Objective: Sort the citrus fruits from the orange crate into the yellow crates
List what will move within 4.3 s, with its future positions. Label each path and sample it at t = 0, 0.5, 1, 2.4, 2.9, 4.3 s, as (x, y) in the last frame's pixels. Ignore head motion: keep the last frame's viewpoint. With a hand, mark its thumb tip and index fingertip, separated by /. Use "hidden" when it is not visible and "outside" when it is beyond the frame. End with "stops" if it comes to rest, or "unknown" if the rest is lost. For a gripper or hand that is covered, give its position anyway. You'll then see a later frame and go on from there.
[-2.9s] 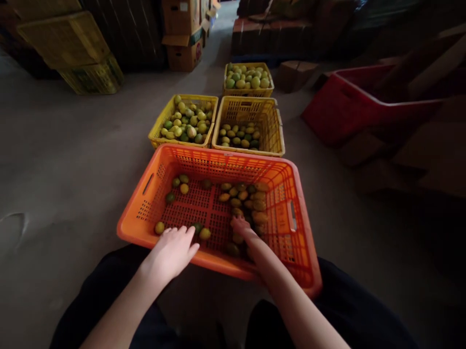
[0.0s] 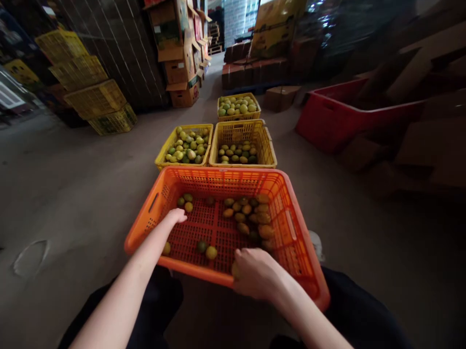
orange plastic crate: (222, 229) (222, 227) (222, 225) (210, 235) stops
green citrus fruit: (188, 198) (191, 198) (197, 199) (185, 233) (191, 237) (197, 243)
yellow citrus fruit: (236, 270) hidden hidden hidden (224, 233) (228, 236)
left hand: (189, 220)/(185, 218) (193, 198)/(186, 197) (202, 202)/(195, 198) (181, 229)/(184, 225) (184, 233)/(191, 226) (196, 245)/(200, 225)

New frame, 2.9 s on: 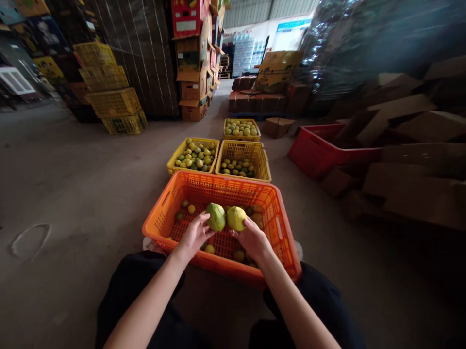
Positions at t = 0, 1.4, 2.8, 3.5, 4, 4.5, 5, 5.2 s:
green citrus fruit: (216, 217) (221, 220) (202, 222) (202, 226) (198, 224) (197, 225) (200, 222) (201, 222)
yellow citrus fruit: (237, 218) (240, 220) (248, 229) (244, 231) (243, 233) (242, 232) (238, 227) (238, 227)
left hand: (209, 215)/(212, 212) (220, 221)/(219, 212) (197, 212)/(212, 215) (198, 213)/(209, 213) (194, 213)/(202, 214) stops
right hand: (243, 218)/(235, 213) (240, 225)/(243, 211) (250, 212)/(241, 215) (244, 219)/(241, 221) (243, 224)/(240, 223) (243, 225)/(237, 222) (241, 221)/(237, 219) (242, 220)/(237, 219)

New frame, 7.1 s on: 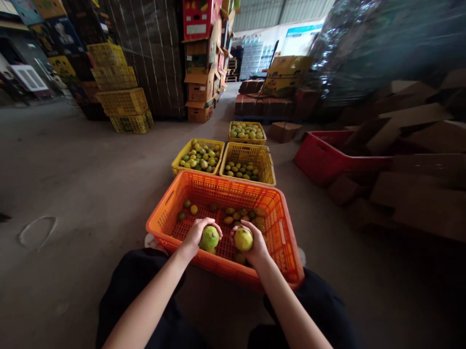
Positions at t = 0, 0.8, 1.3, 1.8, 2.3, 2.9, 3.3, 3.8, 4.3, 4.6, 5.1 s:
green citrus fruit: (210, 238) (211, 240) (207, 235) (208, 223) (207, 224) (208, 226) (209, 224) (212, 223) (214, 224) stops
yellow citrus fruit: (243, 239) (242, 239) (240, 236) (239, 229) stops
left hand: (213, 219)/(221, 233) (216, 222)/(223, 235) (208, 218)/(214, 222) (205, 214)/(213, 216) (203, 215)/(213, 218) (205, 216)/(213, 219) (207, 214)/(213, 211) (206, 216)/(214, 216) stops
right hand: (240, 222)/(237, 228) (238, 224)/(235, 228) (239, 224)/(236, 224) (241, 221)/(237, 221) (241, 220)/(238, 221) (241, 221)/(237, 222) (240, 220)/(236, 219) (241, 220)/(236, 221) stops

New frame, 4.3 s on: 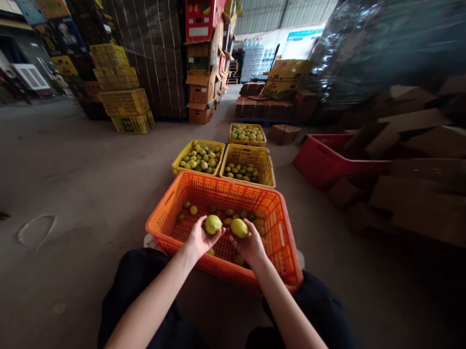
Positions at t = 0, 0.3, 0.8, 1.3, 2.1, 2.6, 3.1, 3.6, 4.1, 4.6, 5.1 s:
green citrus fruit: (213, 225) (214, 226) (215, 227) (217, 230) (216, 223) (216, 227) (219, 233) (219, 231) (217, 230) (217, 229) (217, 219)
left hand: (208, 216)/(216, 218) (208, 216)/(216, 218) (209, 217)/(216, 220) (213, 220)/(220, 224) (225, 235)/(219, 213) (222, 222)/(218, 218) (214, 216)/(222, 228) (214, 215)/(224, 236) (212, 214)/(224, 236) (212, 212)/(226, 234) (226, 229)/(214, 210)
right hand: (242, 221)/(236, 223) (244, 220)/(236, 224) (242, 221)/(234, 226) (237, 221)/(230, 227) (226, 237)/(236, 217) (231, 227)/(233, 220) unknown

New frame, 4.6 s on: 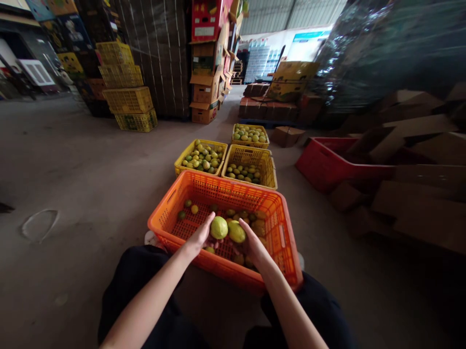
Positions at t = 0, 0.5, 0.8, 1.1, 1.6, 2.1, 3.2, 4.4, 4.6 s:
green citrus fruit: (219, 228) (220, 217) (221, 217) (223, 219) (222, 217) (220, 230) (218, 228) (228, 233) (228, 234)
yellow citrus fruit: (236, 231) (241, 221) (244, 221) (242, 222) (242, 222) (240, 233) (244, 234) hidden hidden
left hand: (215, 211)/(228, 233) (229, 228)/(216, 209) (228, 227)/(217, 208) (231, 230)/(220, 209) (228, 225)/(222, 209) (218, 213)/(223, 221) (214, 215)/(227, 222) (223, 222)/(230, 218) (225, 222)/(227, 209)
right hand: (237, 219)/(231, 231) (234, 228)/(246, 216) (236, 228)/(250, 215) (235, 229)/(247, 215) (237, 230)/(244, 214) (242, 222)/(236, 223) (245, 218)/(240, 222) (230, 231)/(229, 217) (221, 241)/(226, 219)

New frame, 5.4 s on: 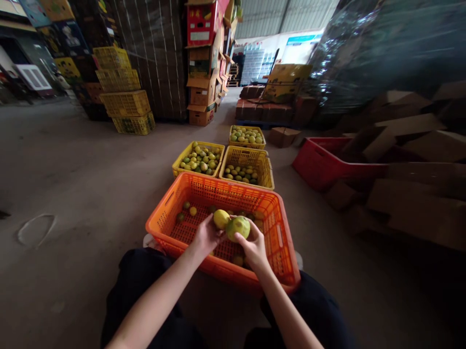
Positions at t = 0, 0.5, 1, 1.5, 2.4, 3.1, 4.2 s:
yellow citrus fruit: (221, 219) (216, 223) (219, 221) (216, 227) (218, 223) (213, 222) (211, 225)
left hand: (215, 213)/(222, 214) (224, 229)/(219, 214) (226, 229)/(219, 211) (213, 215)/(218, 219) (225, 234)/(216, 215) (217, 217)/(216, 216) (207, 215)/(214, 216)
right hand: (233, 232)/(236, 217) (232, 226)/(242, 216) (230, 228)/(238, 217) (235, 222)/(232, 221) (229, 230)/(240, 217) (242, 220)/(238, 217) (243, 219)/(236, 222)

